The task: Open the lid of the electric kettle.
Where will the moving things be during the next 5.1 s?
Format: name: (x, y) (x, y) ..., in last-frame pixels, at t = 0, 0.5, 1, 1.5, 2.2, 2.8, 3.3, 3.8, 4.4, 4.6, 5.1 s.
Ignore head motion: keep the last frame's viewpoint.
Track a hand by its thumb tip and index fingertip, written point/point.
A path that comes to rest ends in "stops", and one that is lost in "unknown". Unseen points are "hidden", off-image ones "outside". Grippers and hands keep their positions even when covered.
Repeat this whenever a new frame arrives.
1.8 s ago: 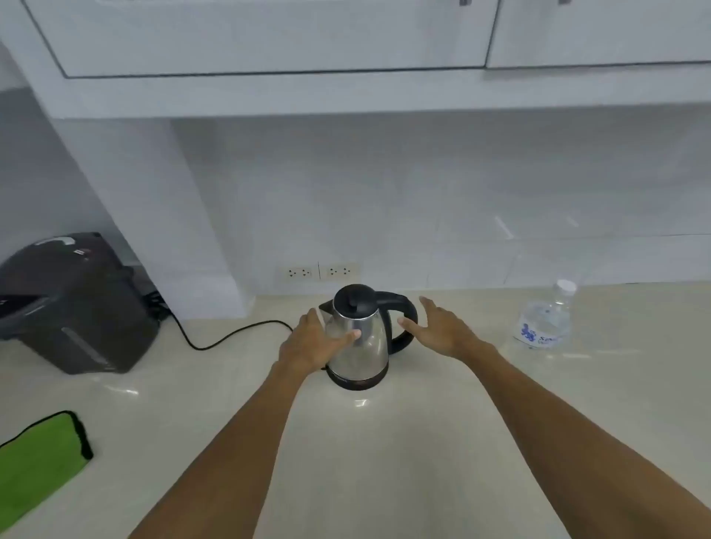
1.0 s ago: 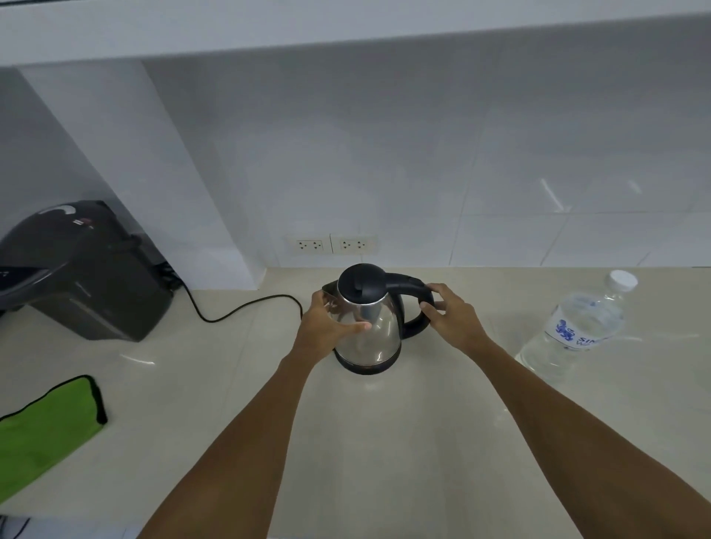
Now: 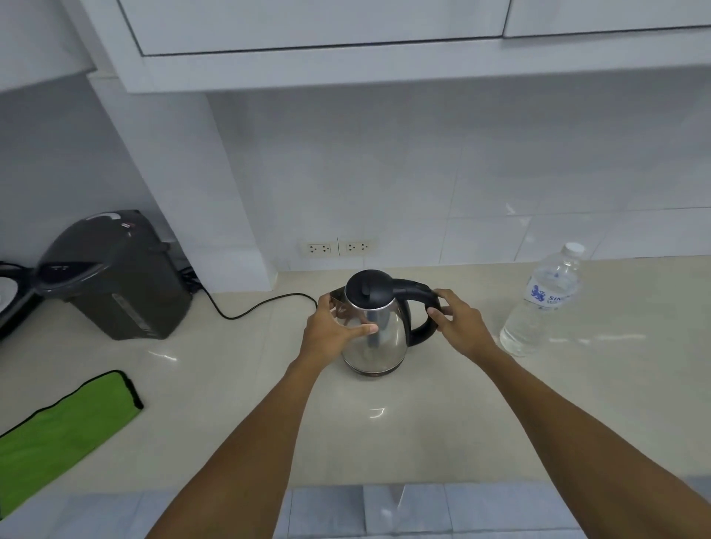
stainless steel electric kettle with black lid and handle: (374, 326) (378, 374) (381, 382) stops
left hand: (378, 328)/(342, 299) (382, 378)/(346, 345) (386, 384)/(346, 350) stops
right hand: (431, 309)/(430, 296) (439, 358)/(438, 342) (442, 369)/(439, 352) (373, 328)/(380, 314) (371, 336)/(381, 324) (376, 335)/(382, 329) (378, 330)/(381, 325) (390, 321)/(387, 326) (410, 316)/(398, 311) (413, 315)/(403, 308) (424, 316)/(413, 307)

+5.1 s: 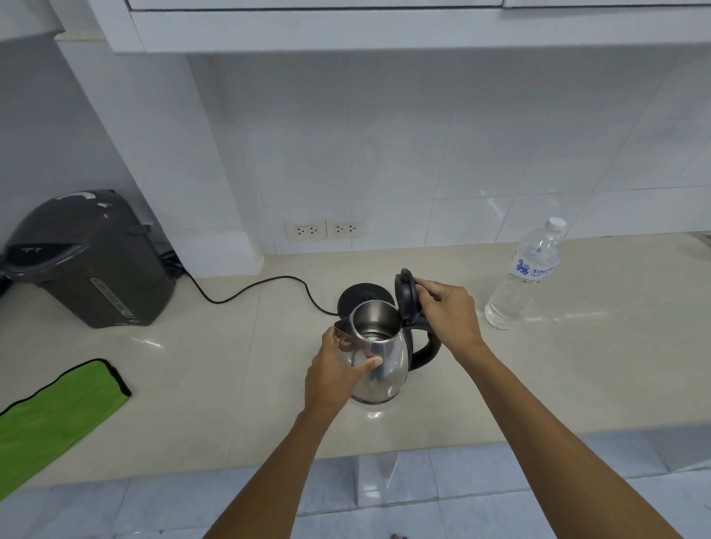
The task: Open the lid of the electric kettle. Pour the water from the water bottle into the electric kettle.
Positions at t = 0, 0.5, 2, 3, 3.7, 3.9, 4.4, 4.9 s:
clear plastic Singha water bottle: (524, 276) (524, 276) (524, 276) (524, 276) (532, 276) (537, 277) (549, 314) (483, 365)
white plastic bottle cap: (555, 224) (555, 224) (555, 224) (555, 224) hidden hidden hidden (547, 252)
left hand: (382, 359)/(345, 329) (384, 357)/(343, 328) (378, 345)/(331, 304) (587, 275)/(535, 227) (553, 289)/(520, 273) (556, 292)/(527, 277) (584, 322)/(548, 293) (516, 373)/(498, 324)
right hand: (421, 287)/(410, 280) (427, 288)/(416, 281) (472, 318)/(471, 312) (584, 254)/(597, 211) (547, 224)/(565, 224) (558, 223)/(573, 225) (578, 229)/(601, 238) (537, 253)/(534, 259)

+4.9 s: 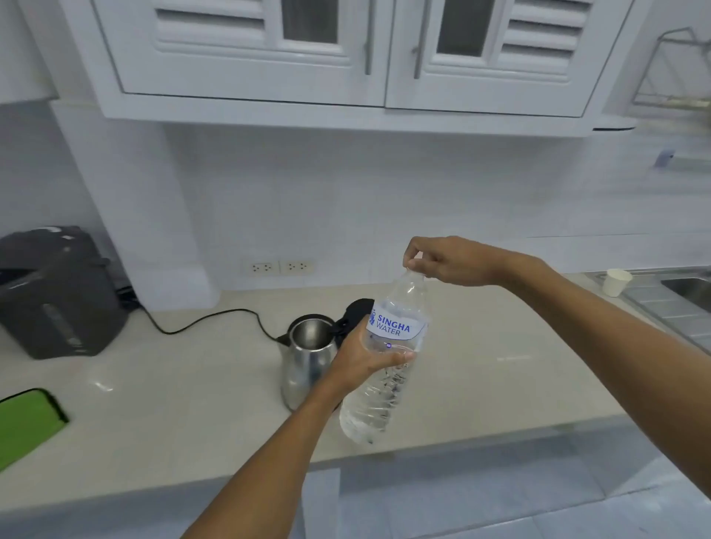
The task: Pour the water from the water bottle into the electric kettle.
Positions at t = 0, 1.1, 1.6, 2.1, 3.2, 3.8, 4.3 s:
clear plastic Singha water bottle: (386, 356) (232, 390) (224, 389) stops
white plastic bottle cap: (418, 262) (371, 284) (377, 292) (376, 296) hidden hidden hidden
left hand: (409, 359)/(397, 323) (275, 379)/(269, 349) (264, 384)/(259, 354) (256, 385)/(251, 354) (256, 392)/(248, 363) stops
right hand: (409, 262)/(411, 268) (358, 279)/(349, 279) (363, 287)/(356, 285) (362, 292)/(354, 290) (360, 295)/(351, 293) (353, 297)/(345, 295) (345, 299)/(337, 297)

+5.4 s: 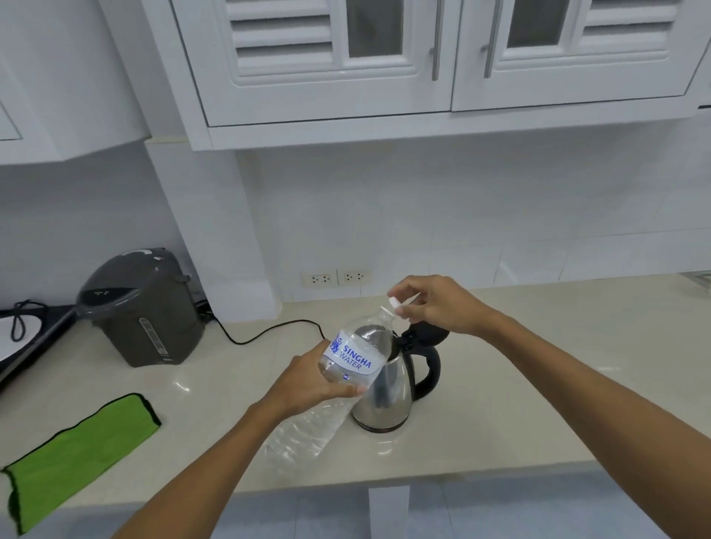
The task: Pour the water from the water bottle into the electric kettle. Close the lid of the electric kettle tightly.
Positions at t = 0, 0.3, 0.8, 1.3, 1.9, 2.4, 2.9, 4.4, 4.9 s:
clear plastic Singha water bottle: (333, 387) (341, 383) (343, 381) (345, 381) (347, 382) (343, 380) (341, 382) (523, 361) (534, 308)
white plastic bottle cap: (396, 302) (394, 301) (396, 294) hidden hidden (395, 299) (390, 297) (543, 303) (548, 268)
left hand: (365, 390)/(349, 361) (370, 387)/(354, 354) (375, 383)/(360, 347) (378, 379)/(359, 346) (379, 381)/(357, 351) (376, 382)/(355, 349) (375, 381)/(354, 349) (549, 393)/(518, 358) (546, 335)/(526, 311)
right hand: (398, 310)/(392, 296) (406, 305)/(391, 294) (389, 287)/(399, 291) (413, 307)/(411, 292) (387, 281)/(422, 298) (386, 290)/(389, 295) (383, 287)/(405, 299) (503, 354)/(532, 315) (521, 309)/(539, 278)

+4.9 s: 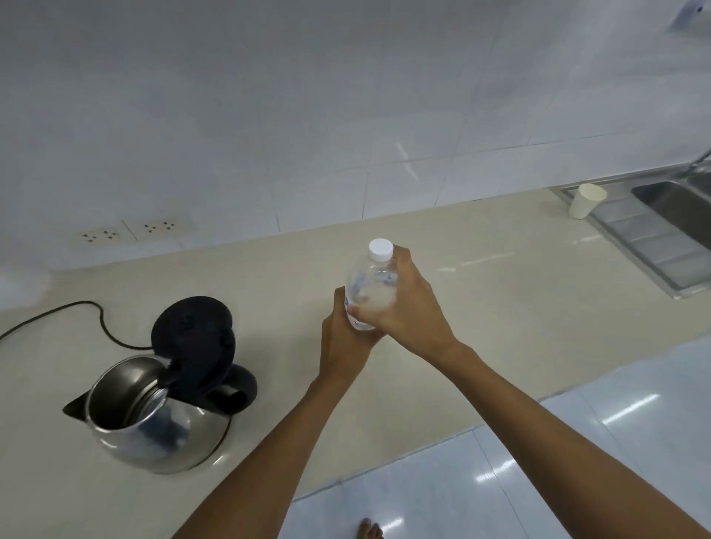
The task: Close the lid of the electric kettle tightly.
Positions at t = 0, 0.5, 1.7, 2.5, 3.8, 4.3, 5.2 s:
clear plastic Singha water bottle: (368, 302) (362, 267) stops
white plastic bottle cap: (381, 249) (372, 221) stops
left hand: (389, 324)/(365, 296) (373, 279)/(352, 264) (371, 330)/(332, 302) (195, 528)/(150, 421) (119, 443)/(79, 390) (118, 444)/(79, 387) (116, 447)/(87, 389)
right hand: (347, 307)/(378, 253) (349, 269)/(370, 224) (373, 308)/(402, 263) (219, 474)/(272, 358) (97, 428)/(57, 389) (100, 438)/(82, 376) (102, 437)/(95, 354)

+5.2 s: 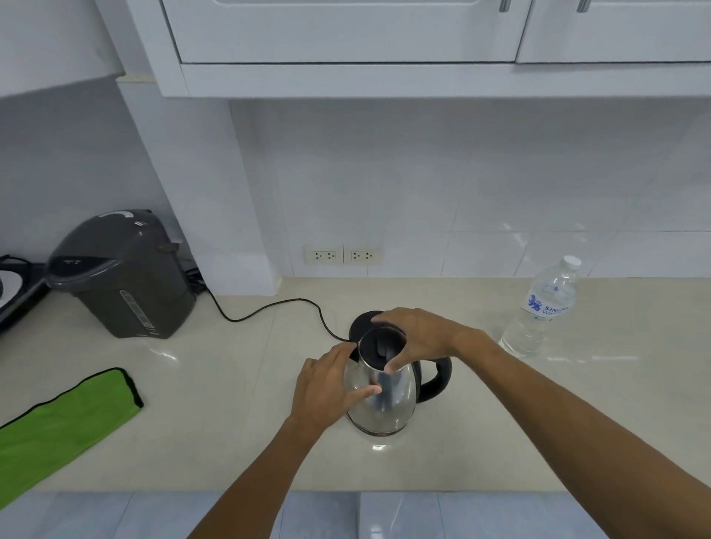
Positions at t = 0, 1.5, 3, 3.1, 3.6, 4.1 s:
stainless steel electric kettle with black lid and handle: (382, 385) (389, 321) (385, 305) stops
left hand: (382, 383)/(357, 343) (385, 320)/(364, 296) (380, 302)/(358, 280) (380, 302)/(358, 280) (380, 303)/(358, 281) (386, 292)/(356, 278)
right hand: (386, 369)/(375, 318) (434, 302)/(442, 302) (431, 276)/(424, 282) (431, 276)/(424, 282) (431, 279)/(425, 282) (424, 290)/(429, 276)

